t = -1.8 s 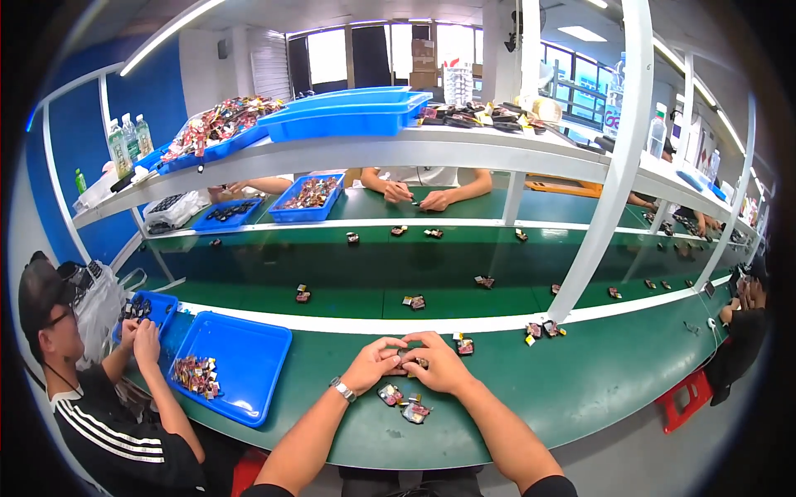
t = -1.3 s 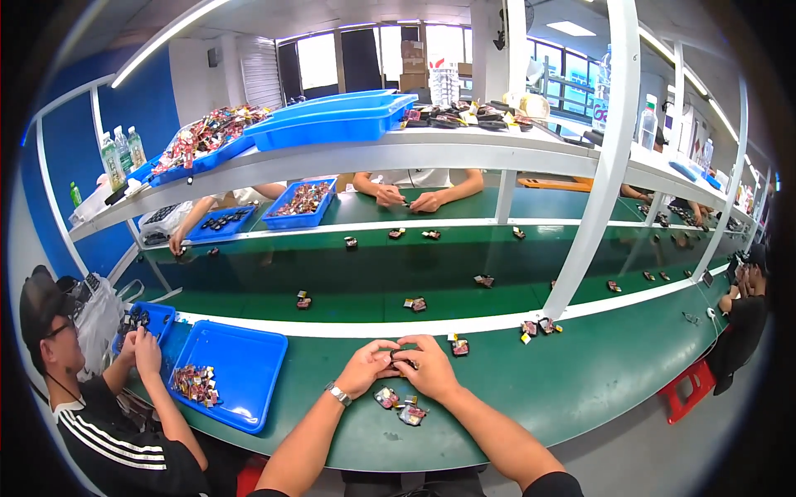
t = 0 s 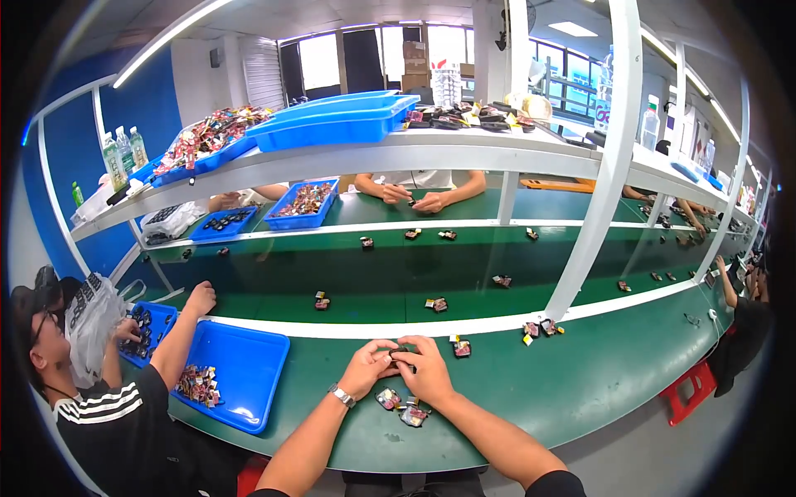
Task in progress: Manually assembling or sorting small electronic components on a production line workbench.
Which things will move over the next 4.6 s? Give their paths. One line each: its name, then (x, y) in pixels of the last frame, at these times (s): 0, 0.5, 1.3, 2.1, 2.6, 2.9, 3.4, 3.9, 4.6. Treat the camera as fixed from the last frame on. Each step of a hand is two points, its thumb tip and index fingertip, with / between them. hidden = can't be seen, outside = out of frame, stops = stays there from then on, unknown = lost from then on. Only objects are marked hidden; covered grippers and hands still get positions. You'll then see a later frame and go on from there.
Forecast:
small black electronic module: (398, 355) (399, 349) (398, 358) (395, 356) (391, 352) (475, 300) (530, 300) stops
small black electronic module: (501, 281) (501, 281) (501, 281) (501, 281) (501, 281) (501, 281) (539, 264) (506, 258) (412, 360)
right hand: (401, 362)/(397, 354) (398, 363)/(394, 354) (399, 364)/(395, 355) (398, 360)/(397, 353) (392, 365)/(393, 349) (476, 301)/(478, 291) (531, 281)/(544, 275) (493, 278)/(504, 264) (441, 335)/(432, 305)

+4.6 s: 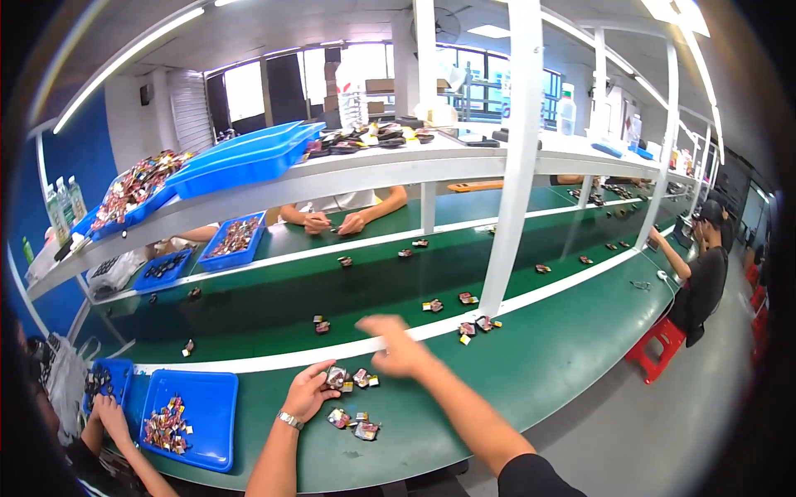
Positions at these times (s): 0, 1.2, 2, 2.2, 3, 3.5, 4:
small black electronic module: (336, 376) (290, 370) (316, 367) (316, 366) (328, 369) stops
black module with yellow battery: (433, 306) (343, 383) (337, 399) stops
left hand: (324, 375)/(334, 363) (314, 364)/(318, 347) (330, 376)/(333, 359) (328, 376)/(330, 359) (329, 377)/(331, 363) stops
right hand: (380, 349)/(365, 322) (354, 389)/(350, 377) (342, 380)/(339, 372) (343, 378)/(338, 371) (338, 379)/(336, 374) stops

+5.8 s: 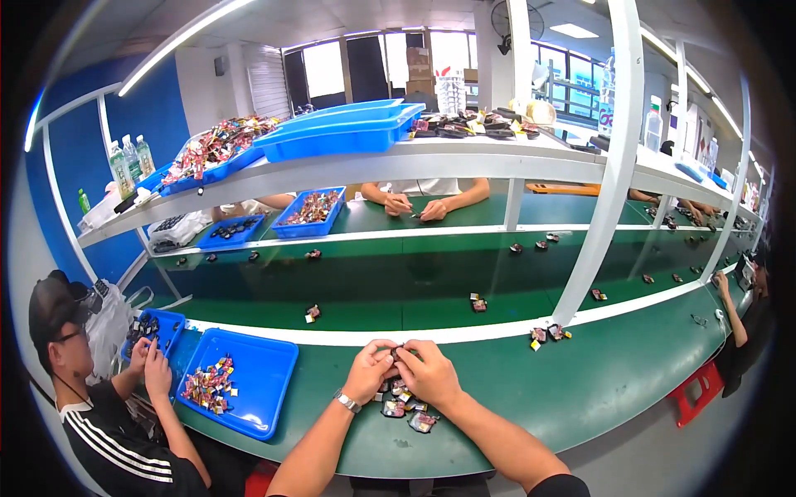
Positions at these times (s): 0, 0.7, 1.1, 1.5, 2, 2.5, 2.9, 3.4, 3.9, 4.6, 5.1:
small black electronic module: (397, 355) (397, 355) (400, 350) (438, 316) (459, 314) stops
small black electronic module: (478, 303) (478, 303) (478, 303) (478, 303) (501, 301) (375, 381) (384, 371) (402, 364) stops
left hand: (390, 356)/(394, 345) (391, 355)/(395, 345) (391, 355)/(394, 345) (383, 346)/(383, 332) (381, 347)/(385, 339) (390, 355)/(405, 355) (393, 357)/(402, 347) stops
right hand: (404, 361)/(402, 353) (404, 361)/(403, 355) (401, 362)/(400, 350) (432, 324)/(435, 311) (498, 307)/(515, 296) (412, 377)/(399, 347) (411, 374)/(407, 362) (405, 370)/(404, 364) (407, 372)/(407, 366) (405, 368)/(403, 362) (403, 371)/(397, 362)

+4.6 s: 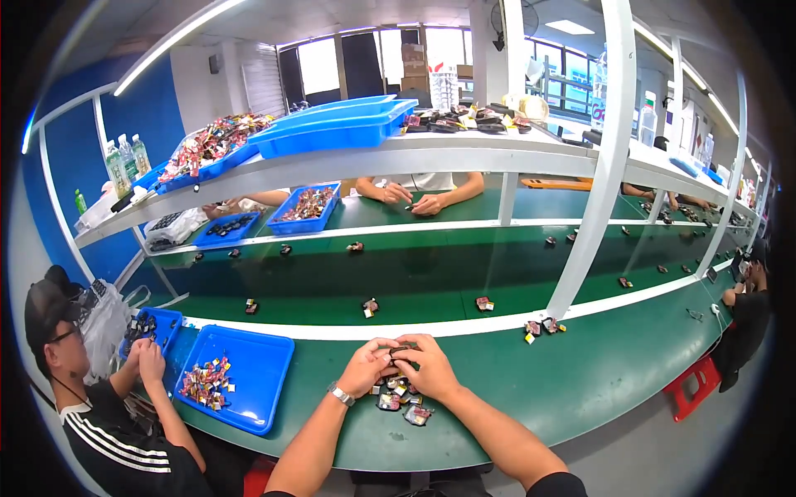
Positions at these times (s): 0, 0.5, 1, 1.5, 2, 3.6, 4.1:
small black electronic module: (400, 352) (396, 352) (392, 351) (394, 352) (393, 351) (480, 294) (480, 294)
left hand: (390, 356)/(396, 346) (387, 354)/(392, 346) (389, 352)/(394, 341) (390, 353)/(394, 342) (389, 354)/(392, 343) (375, 345)/(378, 337) (382, 349)/(386, 345)
right hand: (399, 363)/(397, 356) (398, 365)/(392, 356) (400, 357)/(398, 348) (401, 357)/(400, 350) (402, 358)/(400, 351) (517, 327)/(530, 315) (515, 332)/(524, 332)

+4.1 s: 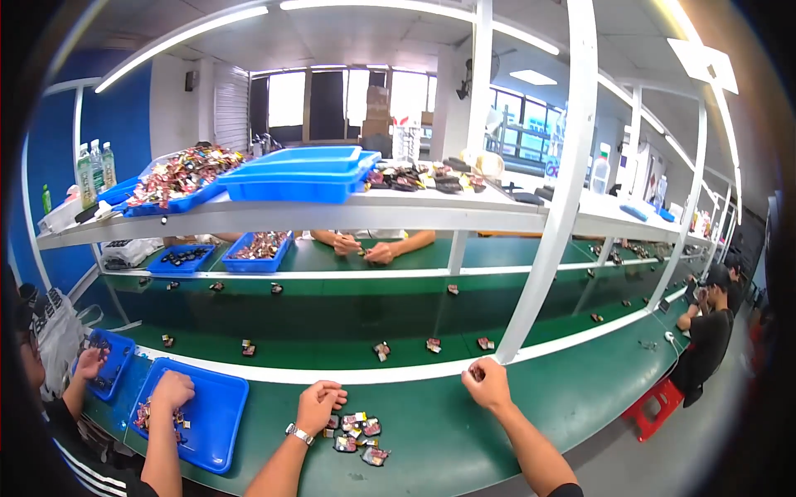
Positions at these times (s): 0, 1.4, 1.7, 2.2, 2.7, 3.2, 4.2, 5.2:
small black electronic module: (382, 352) (382, 352) (394, 347) (344, 396) (340, 401) (341, 402) (350, 403) (356, 401)
left hand: (334, 392)/(339, 389) (333, 394)/(339, 393) (331, 392)/(335, 390) (328, 384)/(338, 381) (341, 396)/(345, 380) (345, 400)/(351, 385) stops
right hand: (465, 374)/(474, 374) (464, 362)/(467, 351) (400, 357)/(420, 339) (367, 401)/(363, 364) (356, 405)/(355, 397) stops

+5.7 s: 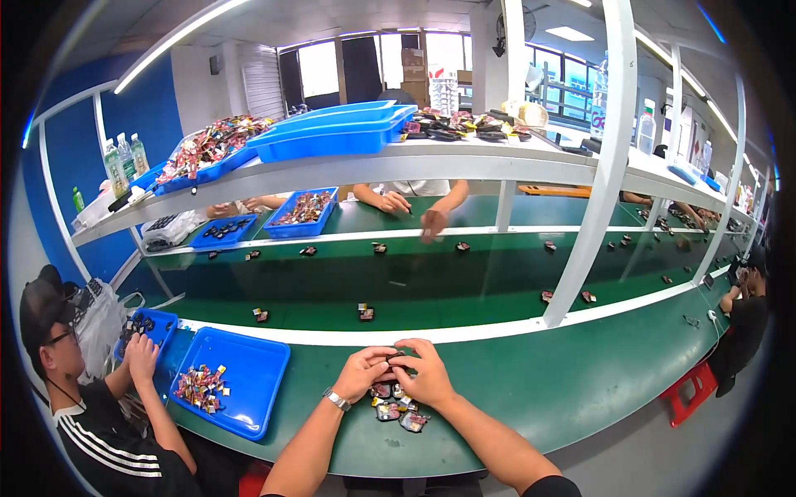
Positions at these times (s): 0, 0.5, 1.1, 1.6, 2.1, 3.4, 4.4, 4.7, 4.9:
small black electronic module: (398, 362) (395, 357) (394, 358) (394, 356) (437, 311) (443, 311) (394, 342) stops
left hand: (387, 364)/(394, 351) (384, 359)/(393, 347) (387, 361)/(393, 349) (387, 360)/(393, 348) (369, 347)/(371, 339) (378, 352)/(382, 349) (390, 353)/(388, 337) stops
right hand: (398, 368)/(395, 361) (397, 364)/(394, 354) (396, 362)/(396, 357) (395, 360)/(396, 354) (434, 314)/(439, 307) (441, 319)/(443, 302) (399, 354)/(399, 333) stops

